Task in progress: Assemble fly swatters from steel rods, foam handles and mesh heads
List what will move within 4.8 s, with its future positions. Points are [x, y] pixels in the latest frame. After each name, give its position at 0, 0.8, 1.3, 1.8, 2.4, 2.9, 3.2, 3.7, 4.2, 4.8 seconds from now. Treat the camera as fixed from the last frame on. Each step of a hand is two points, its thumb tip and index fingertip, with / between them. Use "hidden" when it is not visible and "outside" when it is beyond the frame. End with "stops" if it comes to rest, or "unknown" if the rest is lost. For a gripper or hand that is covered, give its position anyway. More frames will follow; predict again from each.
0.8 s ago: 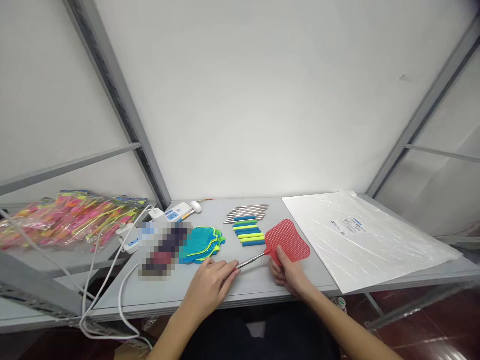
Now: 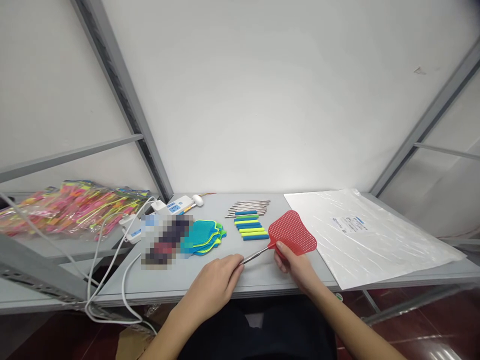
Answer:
red fly swatter: [264, 250] [274, 247] [265, 247] [265, 254] [265, 247] [265, 247] [267, 252] [276, 244] [272, 241] [276, 247]
left hand: [243, 268]/[245, 271] [260, 259]/[260, 267] [244, 255]/[249, 253] [252, 252]/[256, 252] [239, 257]/[244, 240] [239, 268]/[237, 246] [245, 257]/[248, 255] [260, 260]/[260, 262] [271, 244]/[274, 253] [277, 250]/[276, 261]
right hand: [278, 242]/[281, 263] [287, 239]/[289, 256] [286, 245]/[295, 229] [270, 265]/[269, 246] [280, 260]/[289, 232] [284, 261]/[293, 240] [284, 262]/[289, 241] [290, 243]/[277, 235] [279, 245]/[272, 236] [282, 237]/[274, 241]

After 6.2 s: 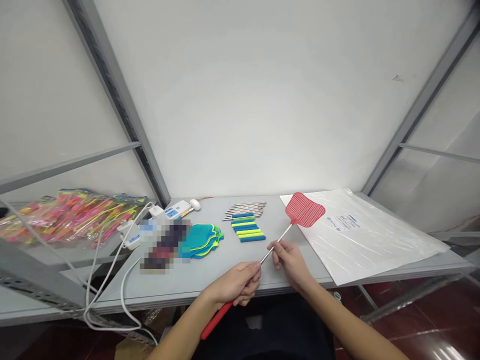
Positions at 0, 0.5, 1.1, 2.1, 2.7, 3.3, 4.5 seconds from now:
red fly swatter: [269, 254] [276, 248] [279, 240] [294, 233] [313, 231] [318, 230] [313, 244]
left hand: [261, 262]/[256, 282] [263, 265]/[257, 285] [262, 262]/[256, 281] [254, 268]/[248, 279] [250, 267]/[242, 280] [230, 257]/[231, 261] [225, 242]/[225, 243]
right hand: [276, 241]/[270, 248] [276, 240]/[271, 251] [274, 240]/[271, 249] [274, 241]/[269, 249] [274, 246]/[269, 251] [283, 236]/[286, 246] [270, 240]/[266, 242]

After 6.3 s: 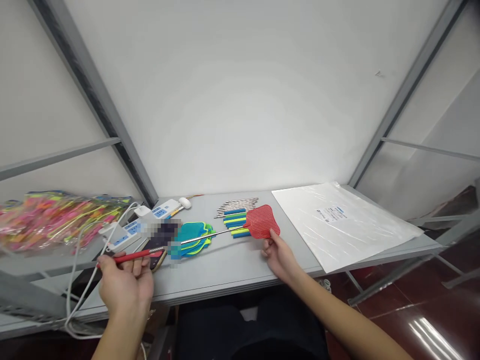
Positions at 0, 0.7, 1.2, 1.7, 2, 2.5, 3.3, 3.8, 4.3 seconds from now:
red fly swatter: [197, 239] [225, 239] [232, 227] [227, 243] [232, 238] [253, 238] [277, 208] [275, 206] [271, 200]
left hand: [108, 252]/[125, 259] [184, 239]/[197, 242] [194, 206]/[204, 214] [182, 226]/[194, 234] [197, 242]/[200, 242] [225, 256]/[220, 265] [285, 242]/[291, 245] [249, 225]/[254, 222] [237, 227]/[243, 222]
right hand: [272, 229]/[268, 238] [260, 242]/[268, 258] [263, 235]/[257, 239] [258, 248]/[254, 241] [268, 229]/[269, 223] [291, 221]/[289, 208] [277, 227]/[266, 206] [282, 225]/[269, 211] [270, 215]/[260, 207]

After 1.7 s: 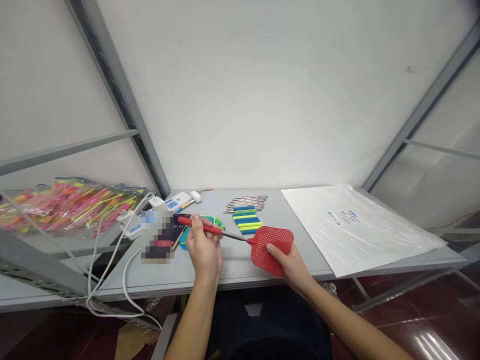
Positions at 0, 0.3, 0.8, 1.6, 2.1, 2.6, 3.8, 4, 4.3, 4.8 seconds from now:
red fly swatter: [240, 238] [245, 233] [264, 236] [289, 212] [286, 210] [284, 204] [288, 213] stops
blue foam handle: [244, 208] [244, 208] [244, 208] [244, 208] [244, 208] [244, 208] [236, 225] [227, 230] [232, 227] [235, 233]
left hand: [197, 218]/[208, 227] [211, 235]/[213, 235] [236, 251]/[230, 259] [296, 242]/[302, 246] [259, 222]/[264, 220] [246, 223]/[252, 219] [233, 215]/[237, 220] [222, 215]/[229, 222] [228, 219]/[231, 219] [236, 223]/[239, 221]
right hand: [270, 246]/[265, 239] [281, 228]/[281, 222] [305, 222]/[302, 208] [288, 227]/[278, 205] [292, 225]/[278, 210] [280, 214]/[270, 205] [236, 223]/[234, 225] [243, 201]/[242, 206] [240, 193]/[240, 197] [241, 189]/[241, 192]

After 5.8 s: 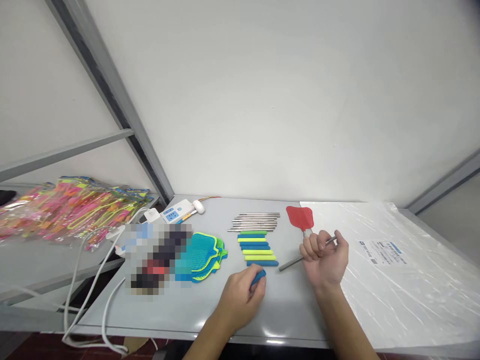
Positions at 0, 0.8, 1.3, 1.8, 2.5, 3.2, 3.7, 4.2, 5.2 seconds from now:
blue foam handle: [255, 281] [264, 293] [263, 294] [266, 295] [264, 289] [247, 282] [255, 284] [258, 286] [254, 272]
steel telescopic rod: [307, 254] [311, 269] [306, 273] [294, 282] [295, 278] [286, 287] [290, 290] [284, 281] [283, 271]
left hand: [262, 279]/[264, 283] [272, 290]/[272, 293] [274, 291]/[272, 292] [277, 294]/[275, 293] [272, 292]/[274, 282] [228, 263]/[245, 261] [251, 279]/[255, 273] [249, 291]/[253, 288] [239, 305]/[241, 284]
right hand: [332, 231]/[324, 252] [341, 250]/[337, 269] [352, 258]/[332, 278] [324, 262]/[310, 277] [315, 275]/[303, 277] [293, 286]/[289, 283] [289, 290]/[286, 285] [286, 284]/[285, 284] [286, 310]/[293, 277]

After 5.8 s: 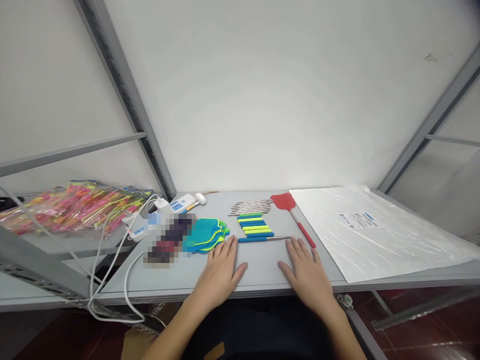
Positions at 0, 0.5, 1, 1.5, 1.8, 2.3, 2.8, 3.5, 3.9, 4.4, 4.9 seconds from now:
blue foam handle: [253, 239] [256, 247] [256, 251] [253, 255] [246, 256] [248, 254] [248, 256] [215, 266] [182, 264] [186, 261] [253, 252]
steel telescopic rod: [277, 238] [280, 242] [280, 246] [276, 254] [274, 257] [272, 255] [269, 255] [233, 247] [198, 242] [197, 237] [261, 230]
blue mesh swatter head: [201, 232] [201, 232] [201, 232] [201, 232] [201, 232] [201, 232] [201, 232] [201, 232] [199, 235] [217, 235] [306, 201]
right hand: [282, 262]/[287, 241] [285, 242]/[283, 239] [285, 243]/[284, 246] [280, 254]/[281, 259] [278, 256]/[277, 264] [276, 256]/[275, 265] [272, 255]/[272, 263] [241, 243]/[237, 226] [203, 254]/[196, 238] [230, 239]/[217, 241] [297, 215]/[298, 220]

